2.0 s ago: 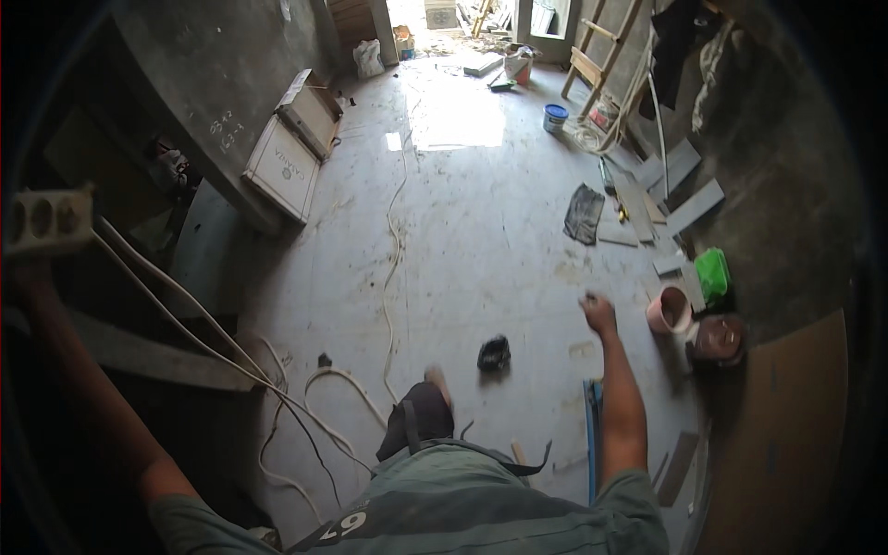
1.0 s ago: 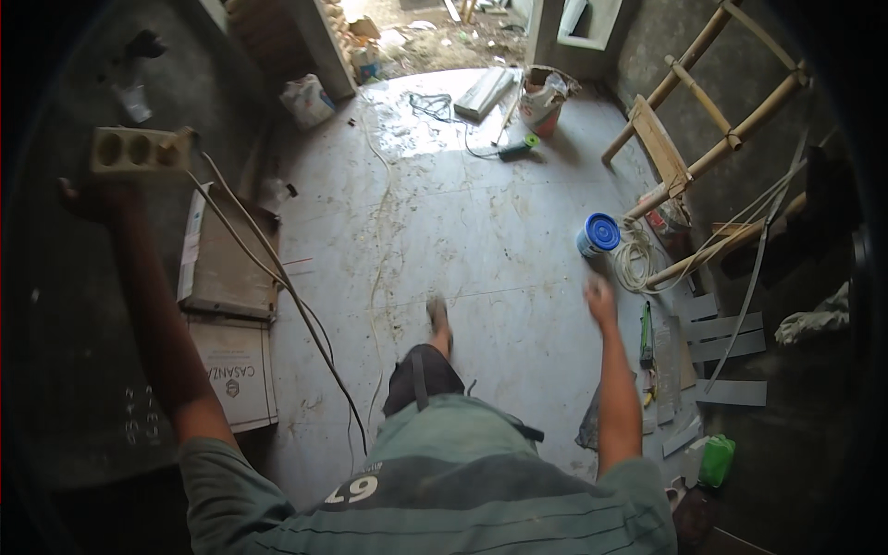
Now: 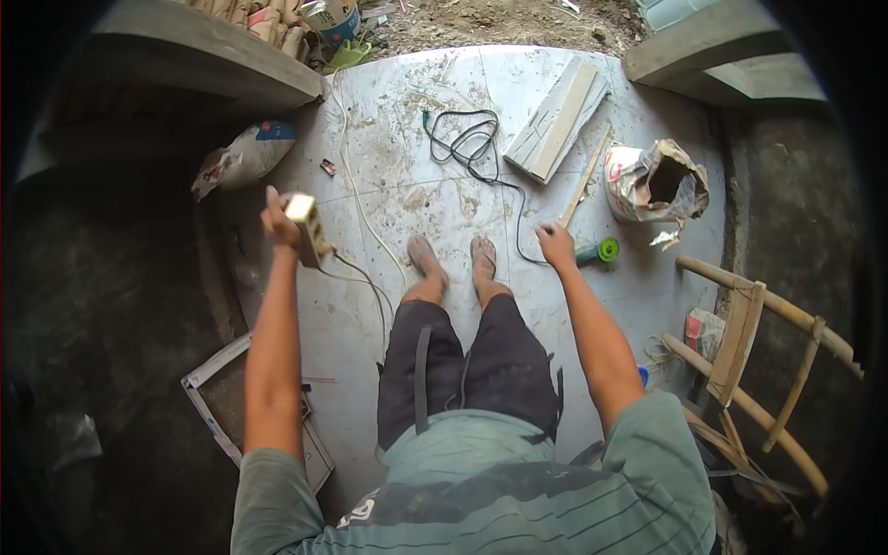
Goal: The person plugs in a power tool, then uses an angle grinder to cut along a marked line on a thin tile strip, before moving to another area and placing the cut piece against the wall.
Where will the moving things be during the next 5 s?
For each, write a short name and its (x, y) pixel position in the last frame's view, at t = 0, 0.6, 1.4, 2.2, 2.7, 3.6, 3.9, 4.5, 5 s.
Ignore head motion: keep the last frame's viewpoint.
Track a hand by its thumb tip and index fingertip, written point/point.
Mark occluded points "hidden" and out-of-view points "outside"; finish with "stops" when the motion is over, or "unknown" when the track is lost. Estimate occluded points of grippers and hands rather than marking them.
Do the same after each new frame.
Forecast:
cream power strip: (308, 229) (362, 159) (378, 158) (384, 187) (319, 164) (319, 164) (319, 164) hidden hidden
angle grinder with green disc: (594, 253) (594, 253) (594, 253) (594, 253) (594, 253) (579, 246) (551, 199) (548, 92) (575, 105)
teal plug on black cord: (426, 118) (422, 113) (380, 140) (386, 171) (349, 148) (349, 148) hidden hidden hidden
left hand: (261, 192)/(292, 195) (327, 141)/(349, 141) (356, 127)/(379, 135) (362, 152)/(383, 163) (297, 157)/(298, 168) (457, 184)/(459, 179) (331, 161)/(330, 162) (514, 113)/(515, 114) (541, 113)/(556, 104)
right hand: (533, 233)/(539, 231) (412, 119)/(426, 118) (390, 141)/(394, 141) (388, 168)/(393, 166) (490, 212)/(494, 217) (565, 250)/(573, 266) (539, 217)/(541, 221) (533, 101)/(533, 105) (568, 105)/(565, 103)

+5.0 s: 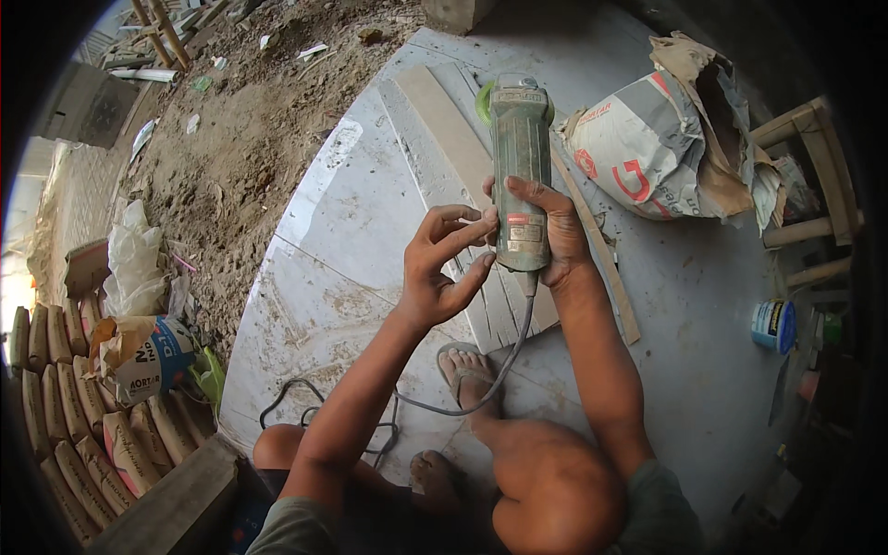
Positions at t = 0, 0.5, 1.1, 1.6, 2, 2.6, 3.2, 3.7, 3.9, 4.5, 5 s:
angle grinder with green disc: (520, 169) (556, 194) (499, 128) (403, 86) (391, 87) (389, 88) (387, 90) (388, 88) (387, 88) (390, 91) (393, 93)
left hand: (480, 258)/(483, 211) (519, 284)/(524, 248) (504, 248)/(477, 192) (495, 252)/(466, 193) (482, 240)/(468, 201) (474, 234)/(468, 202) (481, 246)/(467, 203) (484, 247)/(466, 202) (487, 247)/(468, 201) (474, 233)/(468, 200) (491, 246)/(469, 197)
right hand: (508, 186)/(491, 183) (539, 192)/(522, 191) (482, 172)/(499, 149) (412, 128)/(430, 107) (401, 126)/(416, 109) stops

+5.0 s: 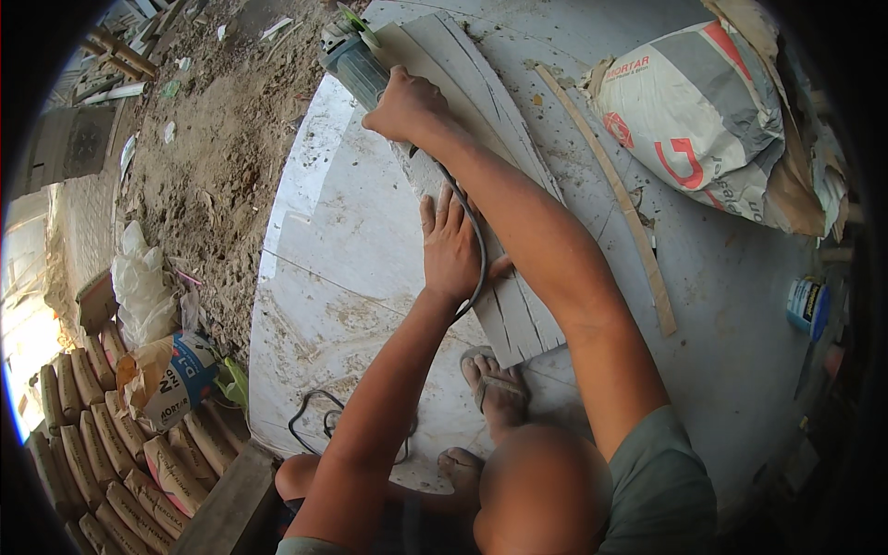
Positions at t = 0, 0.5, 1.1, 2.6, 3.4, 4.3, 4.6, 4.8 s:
angle grinder with green disc: (359, 68) (361, 73) (367, 78) (384, 93) (390, 101) stops
left hand: (506, 246)/(474, 187) (488, 239)/(476, 188) (482, 246)/(477, 188) (503, 250)/(478, 188) (504, 251)/(470, 189) (499, 252)/(474, 192) (496, 249)/(476, 194) (503, 249)/(479, 195)
right hand: (378, 118)/(402, 85) (382, 122)/(406, 89) (381, 131)/(411, 94) (403, 147)/(430, 111) (400, 159)/(434, 119) stops

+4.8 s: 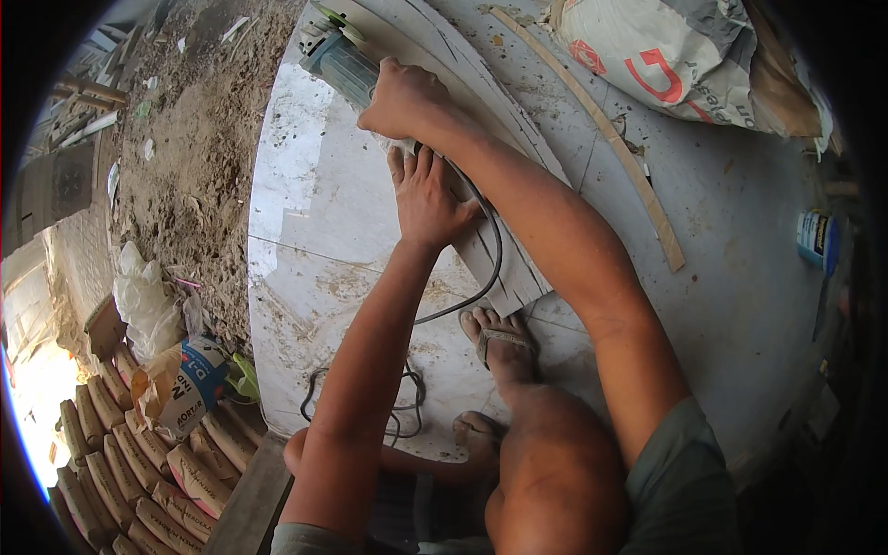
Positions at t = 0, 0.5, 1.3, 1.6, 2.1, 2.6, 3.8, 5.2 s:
angle grinder with green disc: (346, 69) (352, 72) (360, 79) (364, 82) (369, 84) (375, 91) (396, 104) (414, 121)
right hand: (367, 121)/(394, 80) (375, 123)/(400, 84) (387, 134)/(412, 94) (390, 139)/(416, 96) (397, 143)/(423, 101) (402, 150)/(429, 110) (419, 164)/(448, 125) (443, 177)/(466, 148)

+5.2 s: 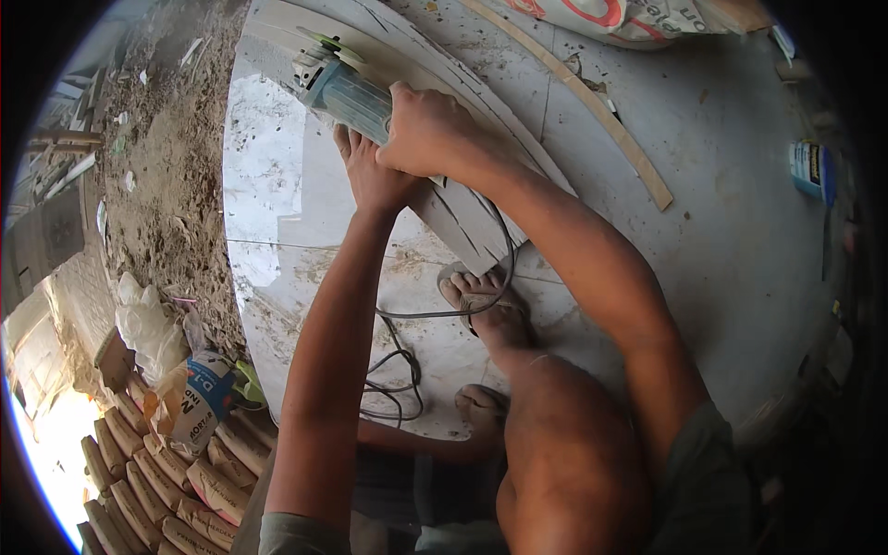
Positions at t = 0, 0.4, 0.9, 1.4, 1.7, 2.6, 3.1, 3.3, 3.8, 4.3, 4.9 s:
angle grinder with green disc: (352, 96) (358, 99) (367, 104) (374, 111) (377, 114) (394, 123) (404, 130) (407, 132) (414, 136) (422, 144) (433, 151)
right hand: (390, 144)/(411, 112) (399, 147)/(418, 116) (411, 154)/(427, 121) (424, 158)/(436, 127) (430, 161)/(438, 131) (446, 174)/(454, 143) (453, 180)/(462, 148) (459, 183)/(466, 152) (458, 195)/(471, 153) (464, 204)/(478, 165) (475, 215)/(490, 173)

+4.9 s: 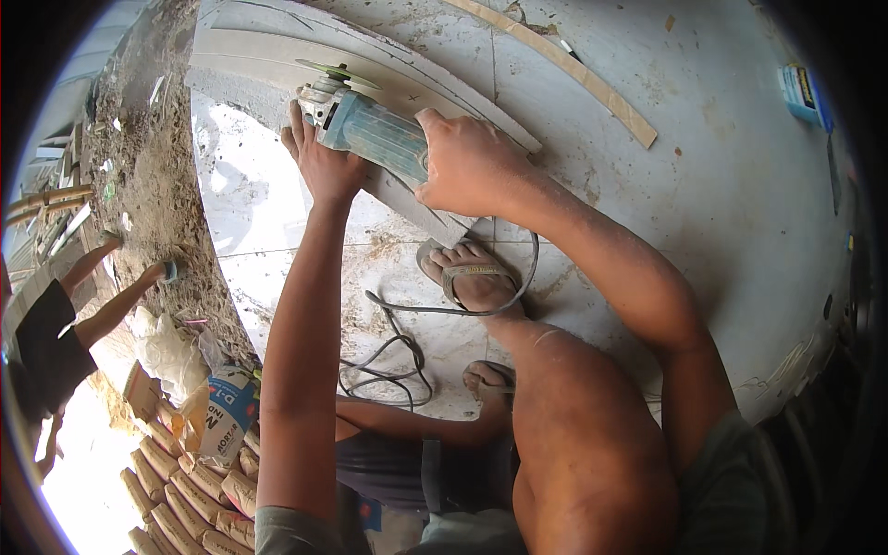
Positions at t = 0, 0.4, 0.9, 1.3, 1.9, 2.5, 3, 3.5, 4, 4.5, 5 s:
angle grinder with green disc: (373, 130) (381, 134) (390, 139) (401, 143) (416, 150) (431, 156) (443, 165) (453, 169) (465, 176) (478, 183) (491, 192)
left hand: (366, 128)/(340, 96) (363, 129)/(337, 93) (369, 127)/(322, 89) (374, 127)/(314, 88) unknown
right hand: (429, 185)/(438, 139) (438, 188)/(446, 144) (447, 195)/(453, 143) (457, 203)/(460, 141) (476, 200)/(476, 166) (491, 212)/(489, 153) (500, 223)/(496, 159) (512, 231)/(508, 167) (522, 232)/(525, 197) (532, 244)/(531, 180) (542, 252)/(542, 187)

